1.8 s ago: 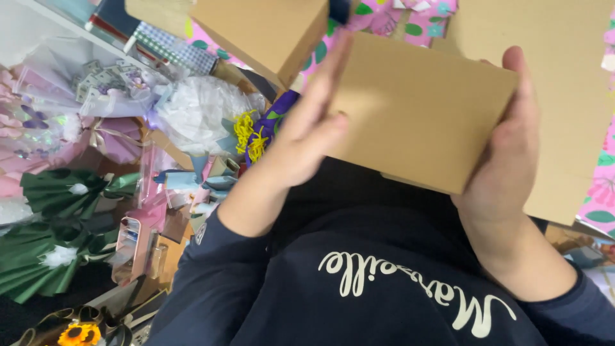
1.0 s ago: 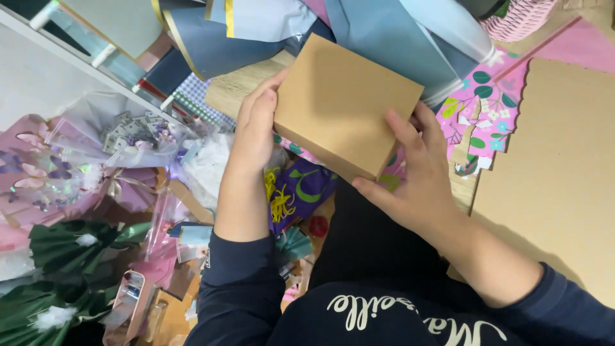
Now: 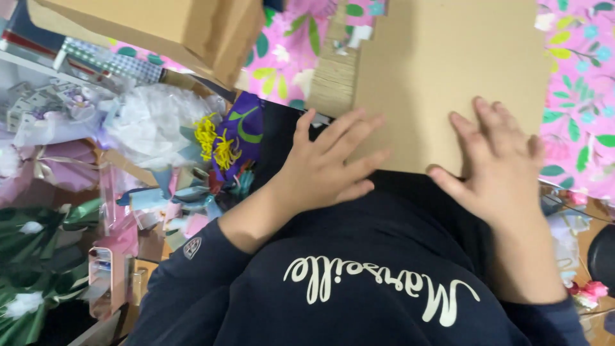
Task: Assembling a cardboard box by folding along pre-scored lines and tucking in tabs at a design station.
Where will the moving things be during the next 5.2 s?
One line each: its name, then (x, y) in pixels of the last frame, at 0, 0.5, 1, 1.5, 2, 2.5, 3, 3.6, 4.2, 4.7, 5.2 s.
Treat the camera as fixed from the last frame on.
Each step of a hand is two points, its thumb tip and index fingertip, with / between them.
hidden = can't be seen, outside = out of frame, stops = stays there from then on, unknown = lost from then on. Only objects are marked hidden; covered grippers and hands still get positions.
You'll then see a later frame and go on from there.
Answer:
flat die-cut cardboard box blank: (450, 62) (450, 62) (460, 83) (460, 85) (453, 90) (449, 88) (474, 73) (470, 69) (462, 70) (458, 70) (464, 67)
left hand: (373, 178)/(379, 151) (374, 171)/(390, 128) (388, 156)/(401, 138) (386, 149)/(397, 152) (376, 152)/(386, 149) (389, 148)/(391, 133) (411, 110)/(405, 96) (434, 104)/(425, 77) (436, 173)/(446, 114) (406, 174)/(424, 115) (396, 164)/(393, 116)
right hand: (428, 169)/(457, 112) (421, 179)/(451, 126) (452, 172)/(453, 148) (456, 169)/(450, 161) (500, 182)/(492, 163) (518, 165)/(517, 145) (524, 142)/(557, 125) (542, 119)/(579, 101) (424, 184)/(444, 131) (477, 172)/(507, 117) (512, 154)/(548, 133)

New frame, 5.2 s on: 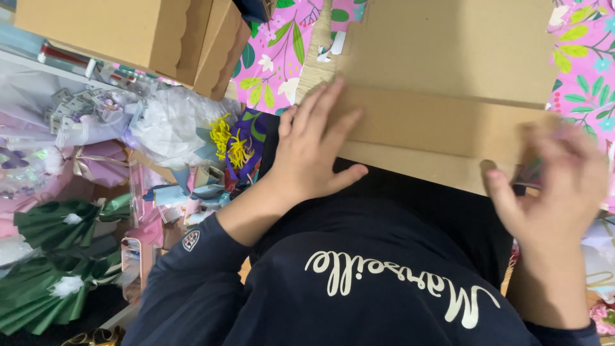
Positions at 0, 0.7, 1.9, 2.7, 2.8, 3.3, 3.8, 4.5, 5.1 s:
flat die-cut cardboard box blank: (447, 60) (437, 84) (472, 50) (462, 50) (456, 52) (452, 50) (452, 52) (450, 54) (458, 57)
left hand: (365, 168)/(360, 116) (320, 178)/(314, 165) (359, 54)/(329, 19) (408, 132)/(419, 81) (407, 142)/(416, 80) (414, 154)/(422, 88) (391, 153)/(381, 79) (384, 163)/(383, 98) (358, 108)/(334, 43)
right hand: (489, 161)/(530, 140) (506, 188)/(514, 181) (528, 120)/(578, 81) (507, 126)/(547, 69) (477, 139)/(504, 76) (403, 159)/(428, 99) (436, 163)/(489, 99) (478, 169)/(500, 110) (508, 144)/(560, 108)

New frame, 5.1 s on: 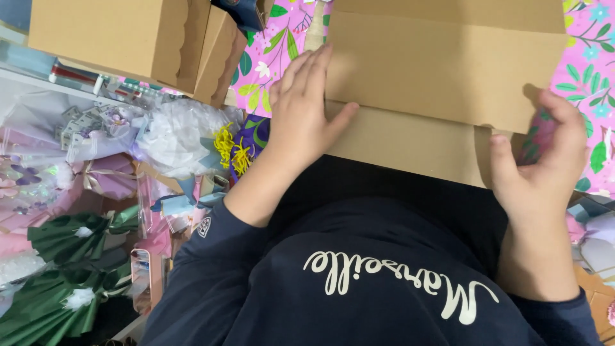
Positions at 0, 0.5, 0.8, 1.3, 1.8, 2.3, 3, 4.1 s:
flat die-cut cardboard box blank: (444, 53) (436, 94) (438, 98) (438, 109) (435, 109) (436, 106) (454, 48) (450, 42)
left hand: (353, 107)/(325, 46) (336, 124)/(337, 114) (339, 122)/(346, 116) (324, 143)/(326, 135) (347, 150)/(366, 124) (346, 120)/(367, 119) (374, 103)/(332, 45) (381, 105)/(394, 85)
right hand: (499, 134)/(546, 96) (525, 171)/(522, 164) (534, 160)/(515, 160) (495, 156)/(479, 150) (512, 162)/(485, 162) (485, 162)/(483, 139) (494, 112)/(549, 93) (427, 150)/(427, 103)

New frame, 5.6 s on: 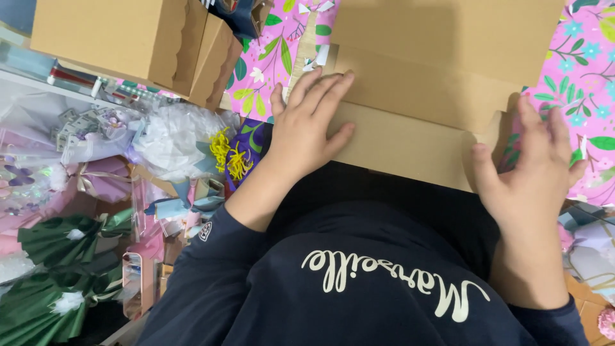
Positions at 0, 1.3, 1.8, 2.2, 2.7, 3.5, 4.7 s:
flat die-cut cardboard box blank: (437, 53) (470, 90) (473, 82) (485, 74) (478, 73) (461, 81) (445, 100)
left hand: (349, 126)/(350, 78) (370, 165)/(345, 106) (391, 157)/(386, 118) (404, 150)/(409, 113) (405, 157)/(395, 121) (411, 148)/(417, 151) (363, 163)/(383, 157)
right hand: (476, 149)/(520, 98) (527, 170)/outside (490, 179)/(566, 141) (469, 159)/(533, 109) (477, 134)/(474, 121) (449, 142)/(446, 146) (489, 166)/(479, 166)

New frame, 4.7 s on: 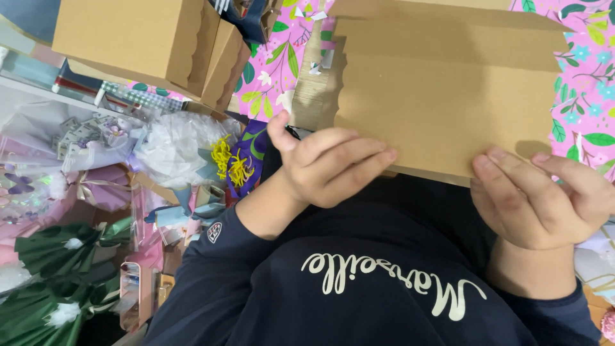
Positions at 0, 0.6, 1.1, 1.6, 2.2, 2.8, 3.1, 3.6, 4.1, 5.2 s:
flat die-cut cardboard box blank: (450, 96) (443, 98) (441, 104) (438, 120) (388, 45) (409, 86) (397, 80) (394, 76) (398, 71) (404, 64)
left hand: (375, 155)/(393, 150) (346, 150)/(364, 152) (355, 159)/(371, 167) (312, 169)/(313, 162) (191, 73)/(192, 62) (249, 101)/(249, 109) (292, 114)/(279, 106) (293, 113)/(270, 81) (397, 174)/(413, 118) (413, 123)/(400, 127)
right hand: (493, 160)/(483, 160) (522, 172)/(516, 173) (499, 173)/(494, 175) (588, 97)/outside (590, 92)/(582, 77) (501, 91)/(549, 44) (482, 96)/(550, 48) (452, 166)/(475, 104) (461, 189)/(483, 138) (507, 159)/(493, 136)

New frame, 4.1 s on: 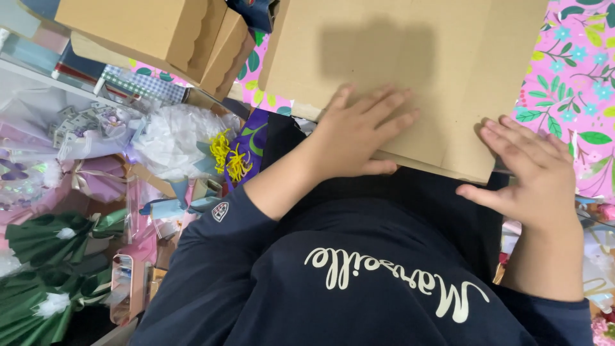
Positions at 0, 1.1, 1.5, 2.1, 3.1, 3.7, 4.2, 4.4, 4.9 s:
flat die-cut cardboard box blank: (399, 65) (405, 57) (403, 51) (407, 47) (399, 57) (399, 62) (407, 61) (403, 62) (401, 58)
left hand: (395, 167)/(413, 112) (413, 115)/(399, 118) (423, 90)/(409, 91) (414, 70)/(421, 57) (434, 166)/(442, 109) (367, 160)/(376, 101) (366, 128)/(367, 115) (363, 135)/(365, 111) (363, 109)/(359, 106)
right hand: (457, 184)/(480, 134) (502, 153)/(490, 132) (520, 105)/(520, 92) (509, 90)/(514, 87) (435, 164)/(453, 113) (440, 156)/(469, 121) (412, 159)/(519, 143) (394, 165)/(404, 145) (391, 110)/(399, 127)

